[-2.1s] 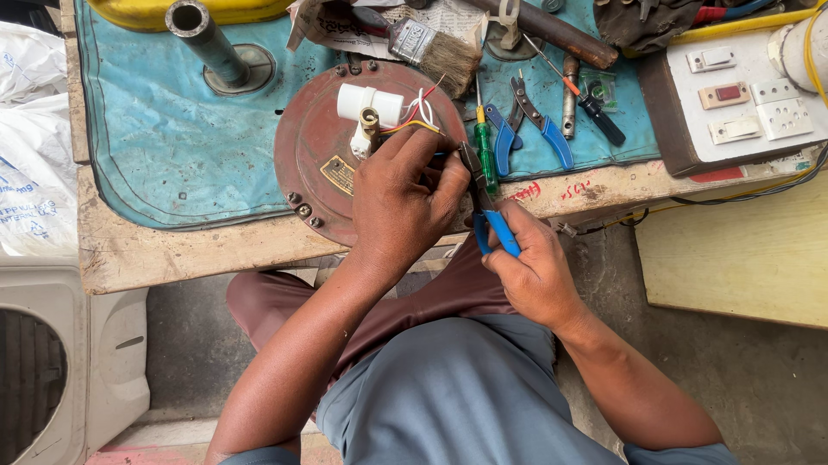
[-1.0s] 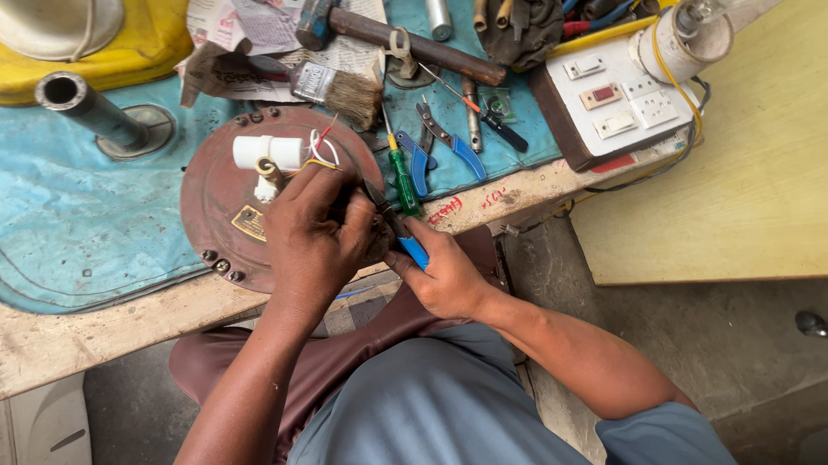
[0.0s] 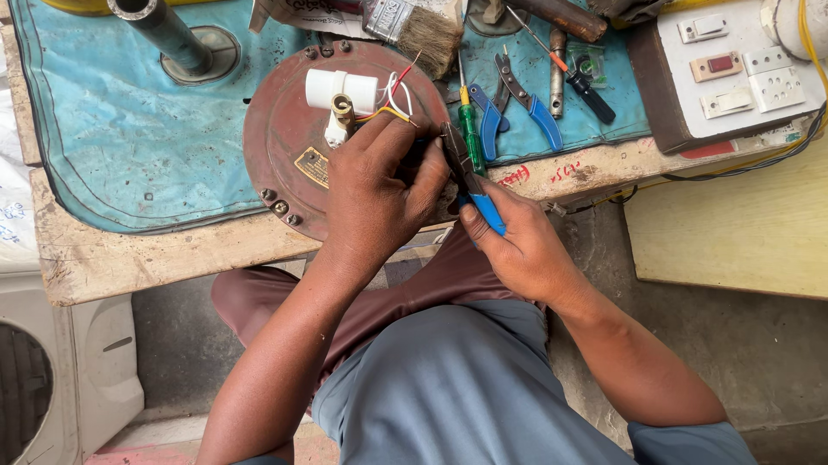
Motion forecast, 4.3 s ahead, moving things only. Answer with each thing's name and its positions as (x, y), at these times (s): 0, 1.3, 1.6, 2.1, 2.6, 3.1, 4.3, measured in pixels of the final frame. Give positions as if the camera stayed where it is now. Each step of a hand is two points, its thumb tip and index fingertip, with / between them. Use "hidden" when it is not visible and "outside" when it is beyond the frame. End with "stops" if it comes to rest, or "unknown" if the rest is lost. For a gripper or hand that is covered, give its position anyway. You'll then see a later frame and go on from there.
blue-handled cutting pliers: (475, 189) (476, 188) (519, 100) (508, 76) stops
left hand: (437, 143)/(429, 133) (430, 147)/(427, 131) (431, 147)/(427, 125) (429, 153)/(427, 114) (428, 152)/(429, 114) (363, 298)/(356, 289) (515, 297)/(526, 278)
right hand: (463, 208)/(461, 179) (457, 212)/(464, 199) (512, 145)/(524, 117) (453, 146)/(451, 129) (449, 131)/(450, 144) (661, 216)/(654, 228) unknown

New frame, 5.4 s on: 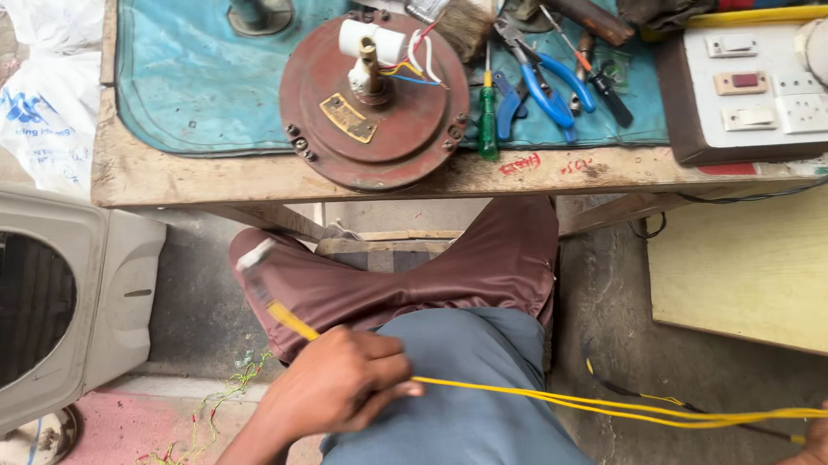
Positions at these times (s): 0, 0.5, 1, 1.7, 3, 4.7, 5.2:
yellow test cable with blue leads and white plug: (543, 394) (474, 376) (425, 336) (702, 344) (607, 289) (529, 269) (530, 272)

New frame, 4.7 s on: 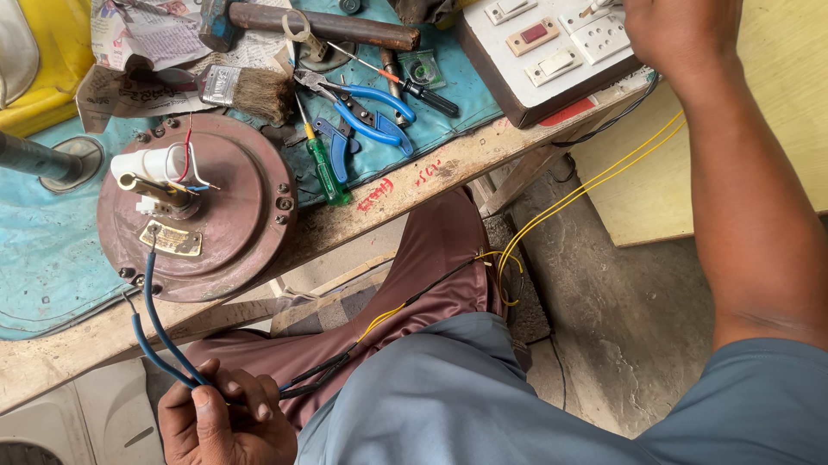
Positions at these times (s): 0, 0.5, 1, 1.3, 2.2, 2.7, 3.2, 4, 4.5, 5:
yellow test cable with blue leads and white plug: (446, 276) (441, 282) (414, 298) (416, 314) (306, 349) (285, 348) (261, 343) (287, 321) (304, 316) (302, 318)
left hand: (199, 395)/(209, 379) (200, 405)/(214, 389) (218, 420)/(221, 401) (271, 396)/(270, 386) (222, 364)/(213, 352) (193, 359)/(175, 347) (146, 292)/(118, 277) (160, 293)/(133, 280) (231, 286)/(194, 271) (224, 295)/(188, 280)

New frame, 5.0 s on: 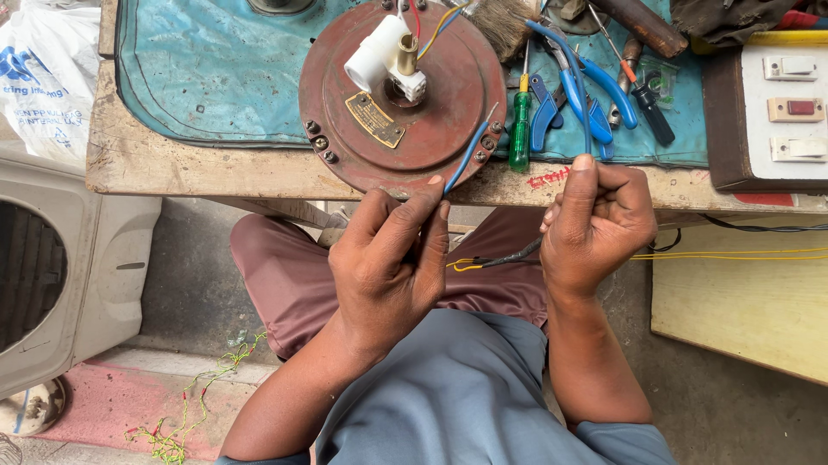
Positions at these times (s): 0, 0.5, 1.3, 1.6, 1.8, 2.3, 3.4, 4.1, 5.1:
yellow test cable with blue leads and white plug: (481, 262) (456, 270) (456, 283) (454, 271) (453, 265) (451, 259) (449, 244) (449, 236) (429, 264)
left hand: (440, 204)/(433, 174) (291, 184)/(284, 169) (301, 226)/(293, 215) (301, 213)/(292, 203) (308, 202)/(298, 193) (304, 190)/(296, 182) (275, 126)/(268, 115) (296, 94)/(289, 79) (284, 207)/(266, 191)
right hand: (585, 162)/(581, 182) (602, 153)/(597, 185) (569, 106)/(571, 132) (543, 80)/(548, 100) (532, 70)/(538, 95) (515, 64)/(518, 85) (566, 51)/(567, 81) (548, 47)/(551, 76) (573, 199)/(572, 202)

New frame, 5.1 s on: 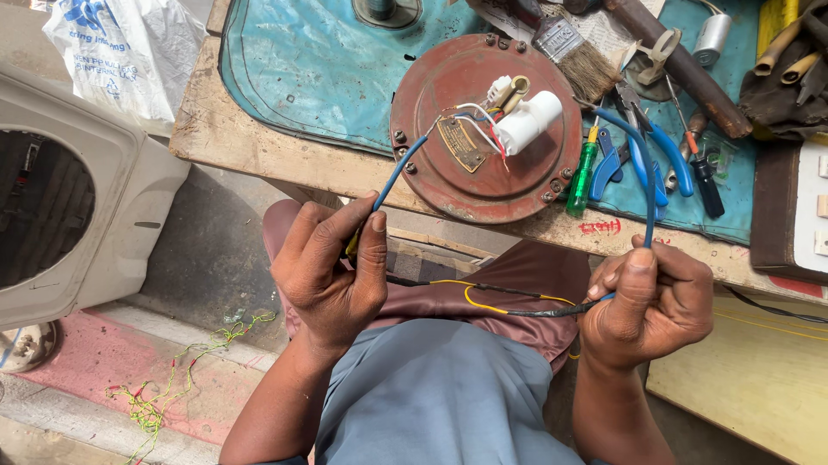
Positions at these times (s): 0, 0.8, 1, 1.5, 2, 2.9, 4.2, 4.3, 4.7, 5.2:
yellow test cable with blue leads and white plug: (498, 289) (506, 291) (504, 290) (503, 291) (521, 290) (516, 291) (585, 276) (594, 280) (573, 288) (616, 317)
left hand: (377, 211)/(368, 194) (395, 216)/(389, 199) (399, 215)/(393, 199) (404, 215)/(396, 200) (380, 249)/(404, 236) (479, 181)/(465, 185) (455, 243)/(474, 241) (448, 245)/(467, 246) (476, 274)/(493, 271) (613, 300)/(621, 319)
right hand: (640, 255)/(635, 258) (596, 284)/(592, 282) (594, 285)/(590, 283) (589, 288)/(588, 285) (615, 289)/(615, 283) (613, 235)/(611, 243) (685, 282)/(722, 274) outside outside (617, 348)/(659, 322)

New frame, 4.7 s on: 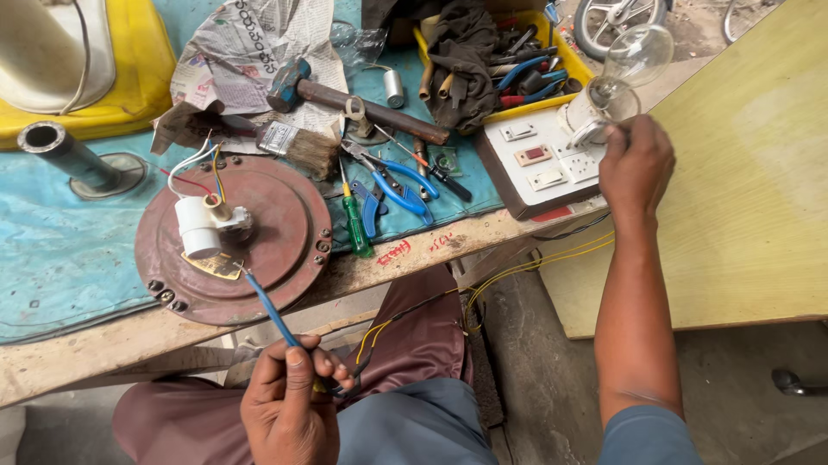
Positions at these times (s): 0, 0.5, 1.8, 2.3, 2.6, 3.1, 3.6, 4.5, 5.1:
yellow test cable with blue leads and white plug: (408, 311) (417, 322) (381, 75) stops
round red-brown fan motor with white capacitor and wires: (230, 232) (230, 232) (230, 232) (235, 229) (236, 229) (255, 238) (258, 239) (243, 237) (231, 240)
left hand: (295, 358)/(312, 346) (392, 317)/(409, 326) unknown
right hand: (613, 128)/(624, 134) (414, 353)/(424, 314) (481, 71)/(480, 46) (343, 222)/(340, 209) (301, 215)/(294, 188) (293, 200)/(285, 171) (272, 202)/(267, 191) (274, 233)/(272, 225) (276, 238)/(255, 236)

